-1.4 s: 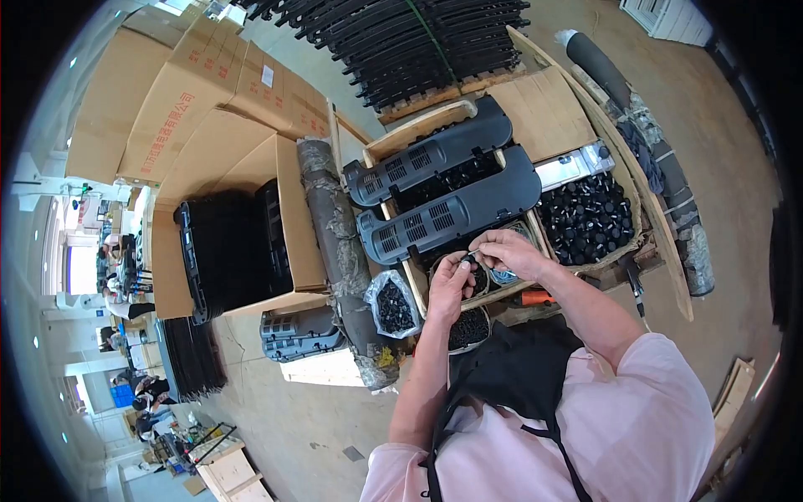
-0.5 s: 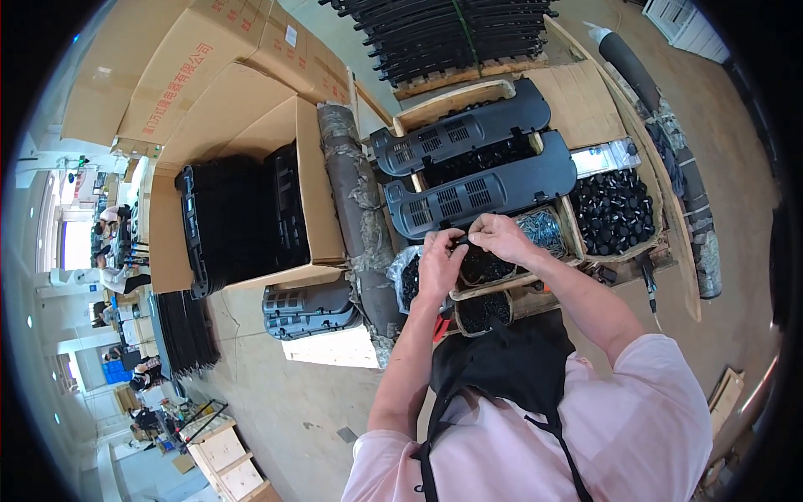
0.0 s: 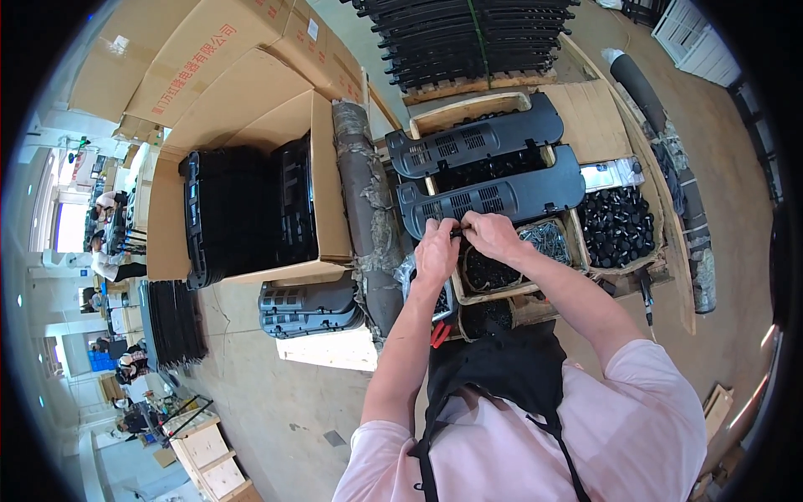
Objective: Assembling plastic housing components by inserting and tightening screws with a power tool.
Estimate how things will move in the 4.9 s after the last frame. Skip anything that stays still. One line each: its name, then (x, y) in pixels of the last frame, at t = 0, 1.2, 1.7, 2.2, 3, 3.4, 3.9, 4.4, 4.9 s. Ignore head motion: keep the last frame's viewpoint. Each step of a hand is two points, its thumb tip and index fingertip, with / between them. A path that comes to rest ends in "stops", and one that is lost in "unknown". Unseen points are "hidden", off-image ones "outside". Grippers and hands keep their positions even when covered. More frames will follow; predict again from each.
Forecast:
black plastic clip with metal pin: hidden (472, 240) (473, 221) (460, 195) (441, 170) hidden hidden hidden hidden
black plastic clip with metal pin: hidden hidden hidden hidden hidden (440, 174) (506, 173) (527, 163) (527, 152)
left hand: (456, 241)/(454, 226) (464, 227)/(477, 228) (478, 229)/(472, 216) (466, 203)/(460, 188) (444, 178)/(438, 163) (448, 177)/(441, 167) (513, 180)/(501, 174) (531, 167)/(523, 163) (530, 163)/(526, 148)
right hand: (467, 231)/(469, 226) (494, 214)/(491, 216) (492, 214)/(489, 210) (474, 194)/(474, 190) (455, 168)/(454, 165) (473, 159)/(465, 154) (509, 153)/(504, 146) (531, 148)/(525, 140) (537, 152)/(536, 154)

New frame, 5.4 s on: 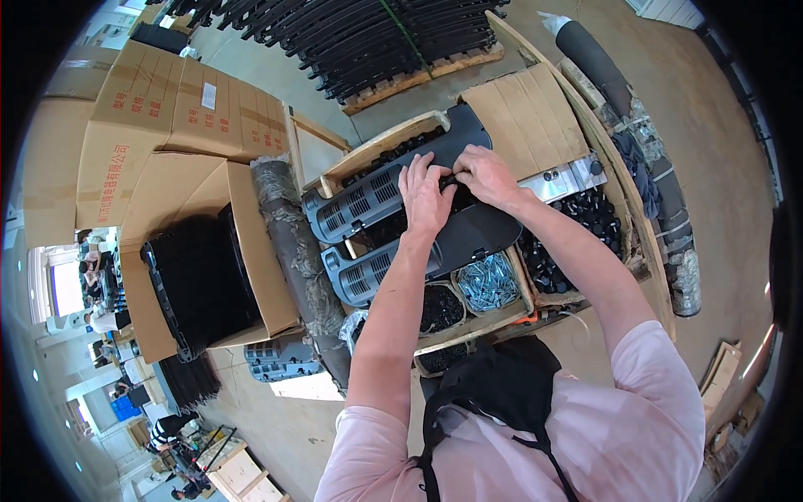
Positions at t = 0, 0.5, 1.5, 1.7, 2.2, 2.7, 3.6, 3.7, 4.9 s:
orange pneumatic screwdriver: (527, 319) (527, 319) (527, 319) (527, 319) (527, 319) (527, 319) (527, 305) (528, 305) (492, 281)
left hand: (453, 189)/(447, 172) (431, 185)/(415, 164) (415, 285)/(422, 279) (412, 284)/(416, 277) (423, 267)/(435, 265) (412, 277)/(425, 274) (430, 289)/(439, 287) (431, 289)/(440, 287) (421, 296)/(427, 287)
right hand: (461, 176)/(463, 174) (465, 190)/(462, 182) (454, 299)/(453, 292) (452, 296)/(452, 291) (452, 291)/(455, 287) (429, 304)/(418, 295) (512, 303)/(510, 304) (516, 303)/(514, 304) (476, 298)/(475, 277)

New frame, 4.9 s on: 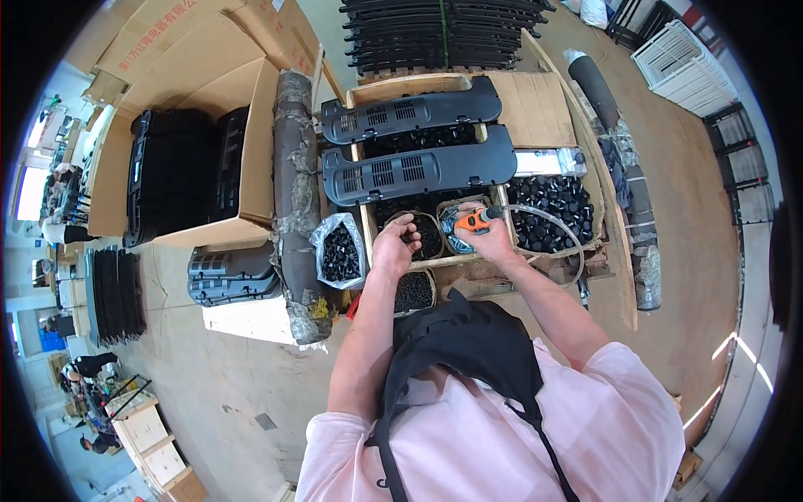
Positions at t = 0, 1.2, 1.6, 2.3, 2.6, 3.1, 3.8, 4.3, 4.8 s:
orange pneumatic screwdriver: (477, 220) (528, 230) (520, 223) (525, 226) (535, 230) (543, 232) (549, 215) stops
handful of small black screws: (408, 236) hidden hidden hidden hidden (449, 236) (474, 222) stops
left hand: (403, 223)/(411, 216) (446, 235)/(445, 235) (452, 227)/(446, 228) (437, 224)/(431, 222) (436, 223)/(433, 223) (452, 220)/(450, 226) (472, 200)/(476, 209) stops
right hand: (459, 232)/(462, 213) (505, 234)/(513, 212) (499, 226)/(506, 205) (507, 228)/(514, 208) (514, 232)/(521, 211) (516, 229)/(524, 209) (529, 212)/(539, 191) stops

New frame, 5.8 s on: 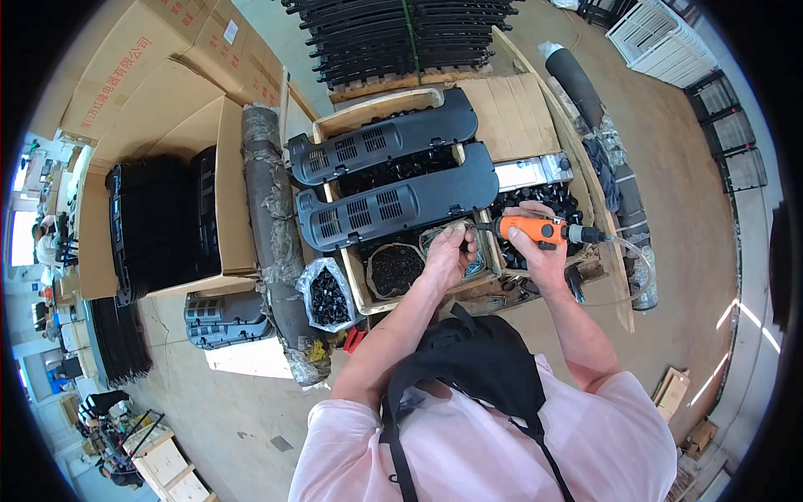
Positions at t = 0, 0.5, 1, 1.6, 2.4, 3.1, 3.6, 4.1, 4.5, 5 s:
orange pneumatic screwdriver: (536, 230) (527, 210) (510, 205) (500, 203) (527, 211) (519, 222) (516, 225) (517, 220) (503, 207) (482, 202)
handful of small black screws: (463, 246) hidden hidden hidden (453, 251) (453, 253) (453, 247) (462, 244) (455, 244) (447, 243)
left hand: (461, 222)/(464, 232) (446, 217)/(455, 227) (450, 212)/(449, 230) (451, 211)/(448, 229) (450, 235)/(458, 232) (450, 228)/(460, 233) (445, 225)/(456, 227) (448, 222)/(467, 227) (434, 213)/(447, 223) (435, 211)/(445, 222)
right hand: (514, 232)/(522, 206) (504, 213)/(514, 188) (486, 213)/(491, 186) (480, 214)/(481, 193) (504, 220)/(510, 191) (497, 230)/(503, 199) (493, 236)/(498, 205) (492, 229)/(498, 198) (478, 215)/(484, 187) (460, 215)/(462, 194)

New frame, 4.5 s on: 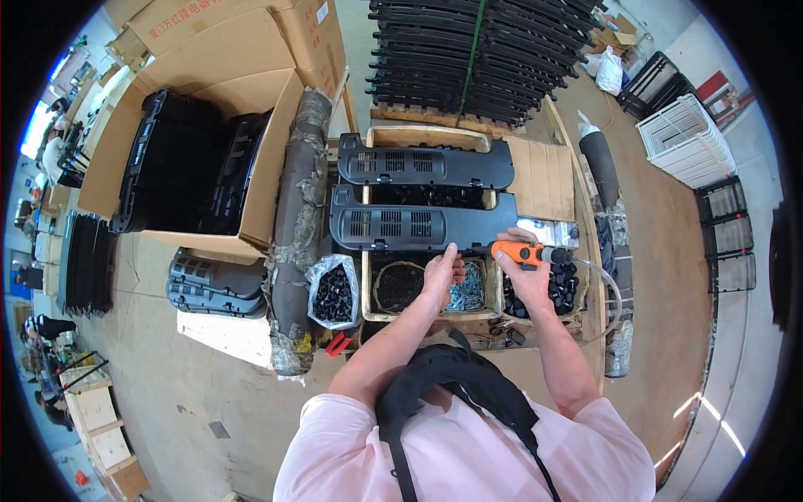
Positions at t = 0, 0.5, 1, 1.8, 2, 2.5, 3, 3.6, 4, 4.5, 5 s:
orange pneumatic screwdriver: (522, 254) (506, 245) (522, 243) (474, 257) (467, 260) (464, 255) (468, 255) (446, 256) (440, 242) (416, 239) (414, 244)
handful of small black screws: (464, 278) (456, 276) (448, 274) (407, 282) (406, 280) (411, 271) (413, 267) (410, 273) hidden hidden hidden
left hand: (453, 245)/(460, 257) (453, 244)/(459, 256) (446, 254)/(453, 260) (402, 265)/(412, 264) (400, 263)/(411, 263) (402, 255)/(413, 255) (404, 252)/(413, 252) (405, 255)/(415, 253) (382, 240)/(405, 253) stops
right hand: (500, 256)/(510, 233) (484, 251)/(490, 233) (497, 249)/(505, 222) (450, 263)/(460, 235) (444, 266)/(454, 237) (439, 263)/(447, 235) (442, 263)/(451, 235) (422, 264)/(427, 236) (416, 253)/(421, 225) (396, 252)/(397, 230) (396, 258)/(393, 230)

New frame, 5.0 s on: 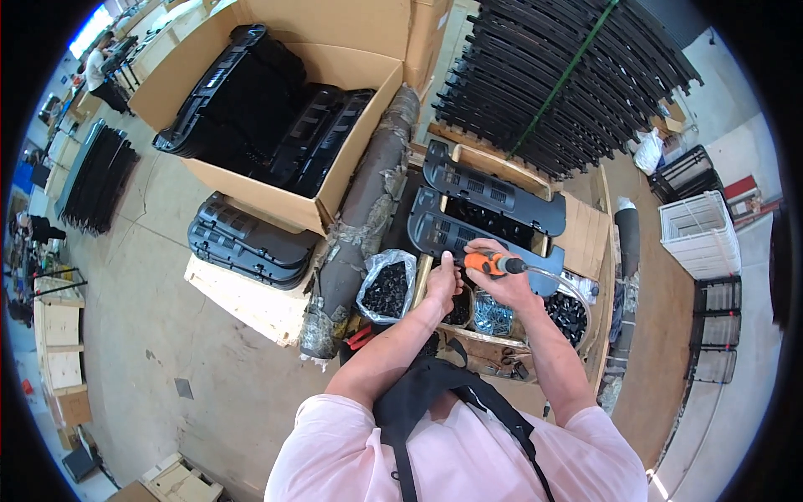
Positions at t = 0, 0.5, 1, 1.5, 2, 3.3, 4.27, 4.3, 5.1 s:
orange pneumatic screwdriver: (491, 264) (512, 254) (523, 267) (519, 273) (520, 273) (483, 256) (540, 280) (542, 281) (566, 286)
handful of small black screws: hidden hidden (453, 291) (454, 287) (456, 284) hidden hidden hidden (482, 281)
left hand: (447, 252)/(460, 270) (455, 276)/(462, 278) (454, 270)/(461, 273) (448, 264)/(459, 270) (449, 262)/(460, 265) (454, 257)/(465, 274) (468, 279)/(474, 289) (469, 279)/(475, 289) (487, 266)/(492, 267)
right hand: (471, 271)/(474, 245) (488, 259)/(496, 233) (503, 270)/(512, 245) (498, 279)/(507, 253) (501, 276)/(510, 253) (460, 262)/(463, 244) (523, 281)/(533, 258) (525, 282)/(535, 259) (552, 284)/(561, 264)

